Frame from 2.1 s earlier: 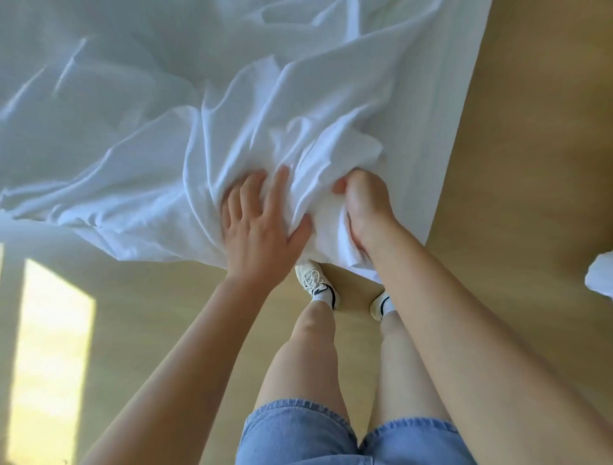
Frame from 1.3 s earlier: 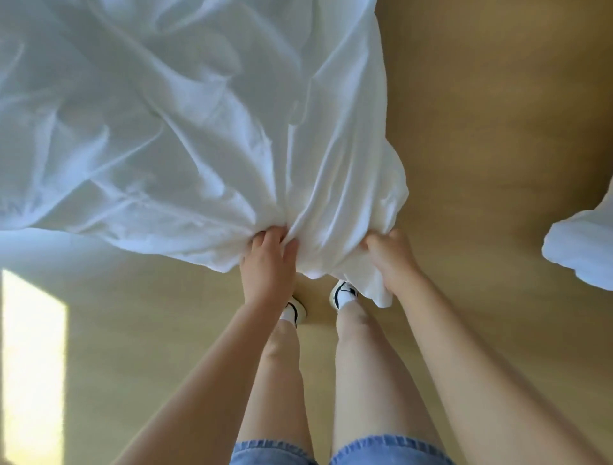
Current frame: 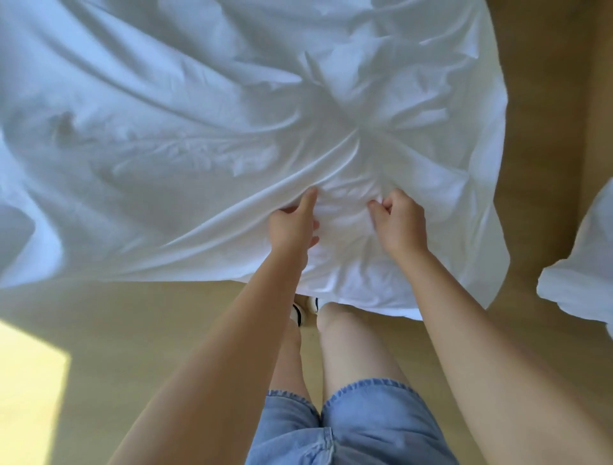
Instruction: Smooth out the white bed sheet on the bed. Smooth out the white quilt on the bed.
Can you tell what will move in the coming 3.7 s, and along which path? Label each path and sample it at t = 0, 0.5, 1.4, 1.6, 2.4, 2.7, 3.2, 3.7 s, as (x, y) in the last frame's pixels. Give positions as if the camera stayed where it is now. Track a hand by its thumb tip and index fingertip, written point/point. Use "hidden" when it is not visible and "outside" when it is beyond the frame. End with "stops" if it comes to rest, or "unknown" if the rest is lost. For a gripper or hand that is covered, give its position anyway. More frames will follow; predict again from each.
white quilt: (259, 144) (243, 58) (232, 18) (264, 81) (212, 35) stops
left hand: (313, 187)/(316, 200) (226, 95)/(232, 99) (233, 45)/(223, 76) (304, 119)/(296, 119) (581, 293)/(552, 284) outside/(590, 205) outside outside
right hand: (374, 201)/(384, 214) (346, 78)/(367, 95) (274, 78)/(275, 98) (337, 190)/(331, 191) outside outside outside outside

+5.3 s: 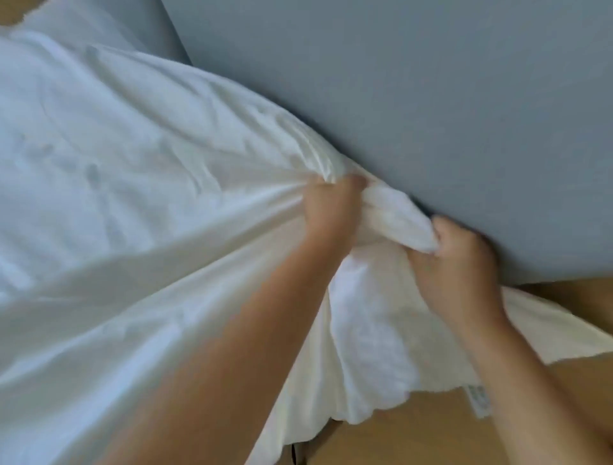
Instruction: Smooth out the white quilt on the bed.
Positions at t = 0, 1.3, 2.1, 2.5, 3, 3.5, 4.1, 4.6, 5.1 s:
white quilt: (163, 230) (160, 349) outside outside outside (189, 432) (207, 459) (185, 436) outside
left hand: (351, 187)/(349, 194) (172, 391)/(178, 404) outside outside outside outside outside outside outside
right hand: (395, 238)/(410, 250) (223, 380)/(220, 386) outside outside outside (302, 461)/(301, 464) (332, 421)/(305, 409) outside outside

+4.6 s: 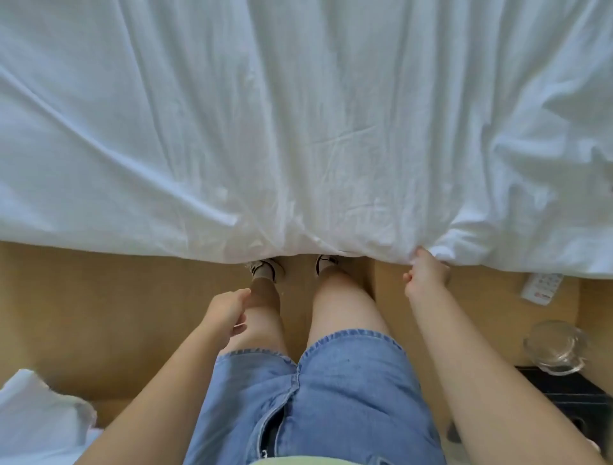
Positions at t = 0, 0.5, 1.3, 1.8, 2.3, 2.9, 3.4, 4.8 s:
white quilt: (306, 129) outside stops
left hand: (247, 293)/(243, 303) (72, 350)/(73, 364) outside outside outside outside outside outside
right hand: (415, 249)/(423, 255) (112, 294)/(126, 291) outside outside outside outside outside outside

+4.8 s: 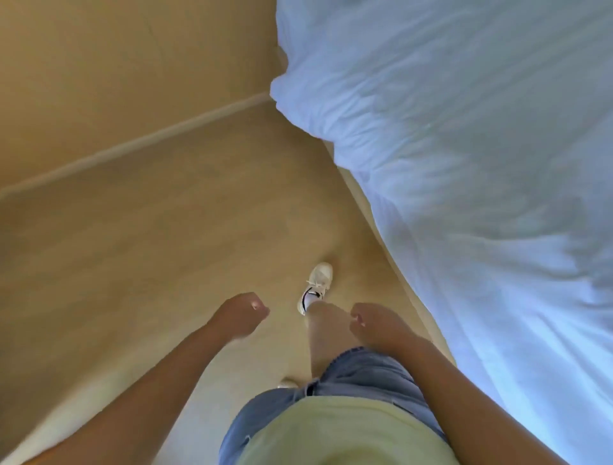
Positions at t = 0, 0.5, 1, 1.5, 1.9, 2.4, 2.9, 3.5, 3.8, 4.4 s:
white quilt: (493, 163) (493, 163) (425, 31) (407, 17) (402, 29) (400, 44) (398, 43) (376, 55) (384, 55) (387, 20)
left hand: (265, 307)/(262, 312) (272, 108)/(268, 109) (325, 34)/(312, 38) (329, 38)/(323, 35) (331, 41)/(328, 49) (339, 41)/(331, 48) (319, 34)/(314, 47) (310, 50)/(311, 65) (319, 62)/(316, 69) (320, 46)/(318, 62)
right hand: (350, 321)/(347, 322) (336, 106)/(338, 117) (339, 24)/(341, 35) (343, 24)/(349, 24) (360, 39)/(359, 38) (350, 58)/(351, 57) (343, 60)/(345, 61) (335, 91)/(332, 86) (338, 78)/(339, 78) (342, 41)/(337, 38)

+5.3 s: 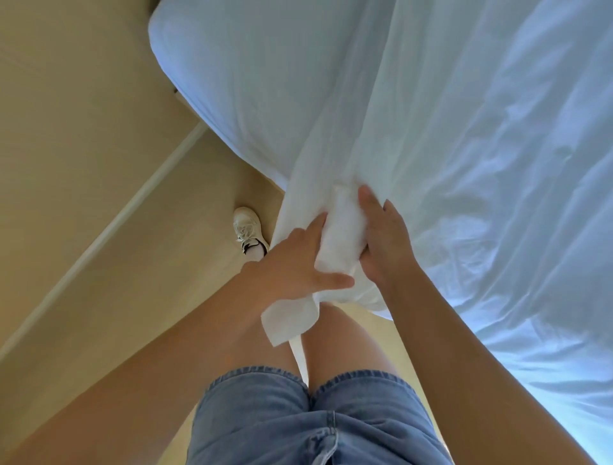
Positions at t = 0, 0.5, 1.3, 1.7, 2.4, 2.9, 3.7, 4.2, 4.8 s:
white quilt: (469, 182) (455, 183) (290, 2) (340, 51) (393, 32) (429, 36) (429, 64) (432, 103) (457, 131)
right hand: (356, 187)/(347, 194) (335, 216)/(369, 220) (123, 3)/(122, 37) (224, 81)/(251, 87) outside/(304, 15) (401, 86)/(428, 89) (428, 102)/(423, 114) (427, 174)/(423, 197) (480, 267)/(480, 278)

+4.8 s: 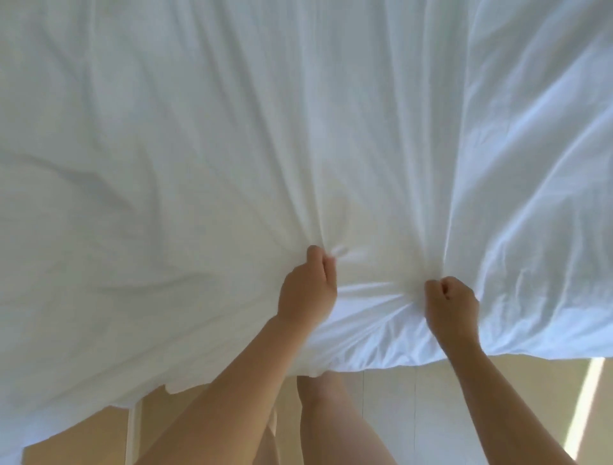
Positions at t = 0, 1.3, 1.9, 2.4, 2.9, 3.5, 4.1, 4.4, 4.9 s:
white quilt: (306, 192) outside outside outside outside outside outside outside (263, 0)
left hand: (322, 252)/(319, 264) outside outside outside outside outside (171, 0)/outside (228, 55)/(208, 46) (278, 108)/(273, 107)
right hand: (433, 285)/(438, 303) outside outside outside outside outside (208, 1)/outside outside/(251, 1) (294, 38)/(317, 35)

